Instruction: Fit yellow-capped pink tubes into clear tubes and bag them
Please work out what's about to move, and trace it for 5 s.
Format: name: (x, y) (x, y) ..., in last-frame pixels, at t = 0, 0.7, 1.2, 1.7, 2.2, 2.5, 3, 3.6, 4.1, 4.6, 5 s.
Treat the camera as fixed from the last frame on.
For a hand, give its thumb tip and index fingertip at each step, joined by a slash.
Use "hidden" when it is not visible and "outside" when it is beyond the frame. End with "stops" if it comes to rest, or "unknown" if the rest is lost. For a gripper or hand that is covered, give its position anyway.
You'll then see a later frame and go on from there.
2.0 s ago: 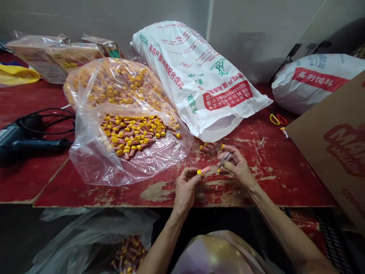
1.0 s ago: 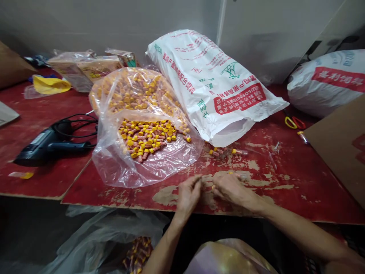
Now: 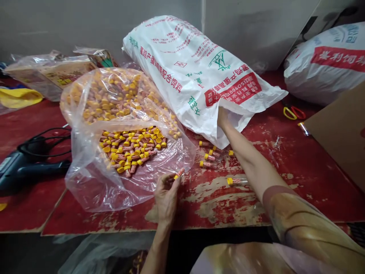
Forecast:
yellow-capped pink tube in clear tube: (236, 181) (236, 181) (236, 181) (236, 181) (236, 181) (235, 182) (239, 186) (216, 214) (216, 215) (211, 210) (204, 212)
yellow-capped pink tube in clear tube: (232, 153) (232, 153) (232, 153) (232, 153) (232, 153) (232, 153) (232, 153) (234, 154) (237, 179) (228, 181) (208, 207)
yellow-capped pink tube: (179, 174) (203, 183) (213, 192) (211, 199) (208, 207) (210, 211) (214, 207) (212, 214) (210, 216) (207, 218) (198, 223)
clear plastic tube: hidden (231, 147) (220, 193) (219, 204) (217, 215) (216, 222) (219, 220) (218, 225) (216, 230) (211, 228) (203, 230)
left hand: (179, 176)/(175, 174) (201, 187)/(196, 182) (209, 196)/(207, 186) (203, 197)/(203, 188) (214, 207)/(210, 197) (213, 206)/(208, 197) (219, 202)/(218, 196) (212, 201)/(214, 195) (221, 209)/(218, 198) (209, 201)/(211, 190) (197, 206)/(199, 193)
right hand: (211, 114)/(211, 114) (224, 149)/(227, 144) (214, 196)/(212, 193) (229, 212)/(229, 211) (217, 221)/(212, 202) (238, 183)/(236, 177) (238, 184)/(241, 185) (233, 170)/(229, 163) (239, 177)/(243, 178) (227, 186)/(225, 184) (207, 168)/(208, 163)

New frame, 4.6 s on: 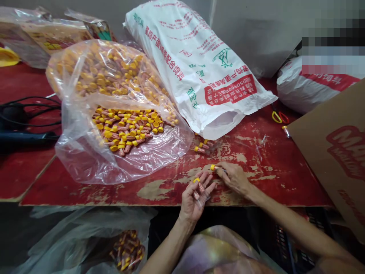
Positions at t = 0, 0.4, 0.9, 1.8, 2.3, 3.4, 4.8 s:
yellow-capped pink tube: (200, 150) (197, 150) (210, 171) (89, 258) hidden hidden hidden
yellow-capped pink tube in clear tube: (200, 188) (194, 189) (187, 194) outside hidden hidden hidden
yellow-capped pink tube in clear tube: (217, 167) (198, 187) (193, 191) outside hidden hidden hidden
yellow-capped pink tube: (196, 195) (188, 198) (183, 198) outside hidden hidden hidden
clear plastic tube: (199, 203) (192, 205) (188, 205) hidden hidden hidden hidden
left hand: (199, 181)/(201, 173) (188, 184)/(190, 175) (186, 184)/(191, 178) (97, 255)/(92, 255) unknown
right hand: (216, 171)/(214, 170) (199, 154)/(200, 151) (212, 169)/(215, 170) (107, 272)/(100, 254) (134, 236)/(136, 231) (215, 166)/(219, 170) (211, 168)/(215, 172)

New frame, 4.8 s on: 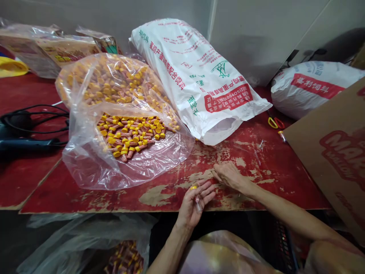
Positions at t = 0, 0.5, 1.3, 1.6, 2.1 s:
left hand: (203, 187)/(204, 182) (196, 191)/(197, 183) (200, 187)/(201, 181) (188, 186)/(191, 177) (187, 190)/(191, 179)
right hand: (214, 172)/(217, 175) (216, 149)/(218, 148) (217, 171)/(220, 173) (202, 187)/(196, 181) (202, 145)/(202, 141)

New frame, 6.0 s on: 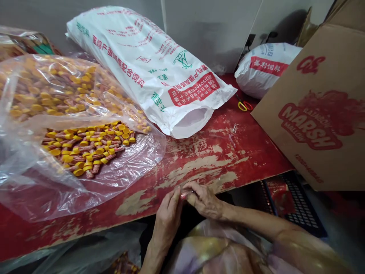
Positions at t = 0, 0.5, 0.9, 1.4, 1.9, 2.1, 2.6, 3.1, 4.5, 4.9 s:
yellow-capped pink tube: hidden hidden hidden hidden hidden (121, 156) (177, 173) (189, 174) (182, 141) hidden
clear plastic tube: hidden hidden hidden hidden (194, 150) (190, 156) (184, 172) (193, 172) (186, 141) hidden
yellow-capped pink tube: hidden hidden hidden hidden hidden hidden hidden hidden (120, 170) (175, 169)
right hand: (188, 195)/(182, 189) (224, 134)/(225, 128) (239, 134)/(240, 132) (186, 121)/(189, 119) (192, 152)/(190, 148) (189, 158)/(187, 155) (181, 177)/(177, 174) (186, 175)/(190, 177) (186, 119)/(187, 117) (184, 165)/(187, 158)

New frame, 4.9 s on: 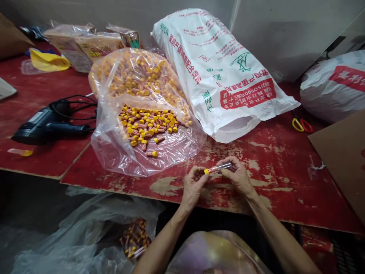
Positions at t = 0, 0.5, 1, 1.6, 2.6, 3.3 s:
yellow-capped pink tube: (210, 170) (215, 178) (212, 161) (213, 157) stops
clear plastic tube: (225, 165) (223, 177) (218, 164) (218, 161) stops
yellow-capped pink tube: hidden hidden hidden (188, 172) (201, 174) (210, 176)
left hand: (210, 174)/(206, 171) (212, 183)/(219, 179) (156, 157)/(161, 155) (188, 171)/(184, 167) (200, 178)/(196, 173) (203, 184)/(209, 175)
right hand: (220, 170)/(223, 164) (214, 179)/(216, 181) (216, 164)/(212, 162) unknown

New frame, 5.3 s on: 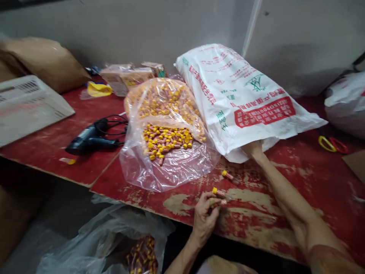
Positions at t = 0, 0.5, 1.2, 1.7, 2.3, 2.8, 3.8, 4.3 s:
yellow-capped pink tube: (227, 175) (227, 175) (227, 175) (227, 175) (233, 168) hidden hidden hidden
clear plastic tube: (233, 179) (233, 179) (233, 179) (233, 179) (239, 171) hidden hidden hidden
yellow-capped pink tube: (221, 202) (238, 227) (222, 240) (233, 222) (241, 187) stops
clear plastic tube: hidden (253, 204) (235, 225) (240, 210) (246, 193) stops
yellow-capped pink tube: hidden hidden hidden hidden hidden (199, 188) (219, 198) (227, 206)
clear plastic tube: hidden hidden hidden hidden hidden hidden (240, 198) (234, 210)
left hand: (220, 206)/(225, 204) (224, 202)/(220, 196) (221, 207)/(223, 201) (221, 206)/(229, 200) (164, 157)/(164, 155) (199, 189)/(195, 184) (218, 201)/(212, 194) (225, 208)/(225, 201)

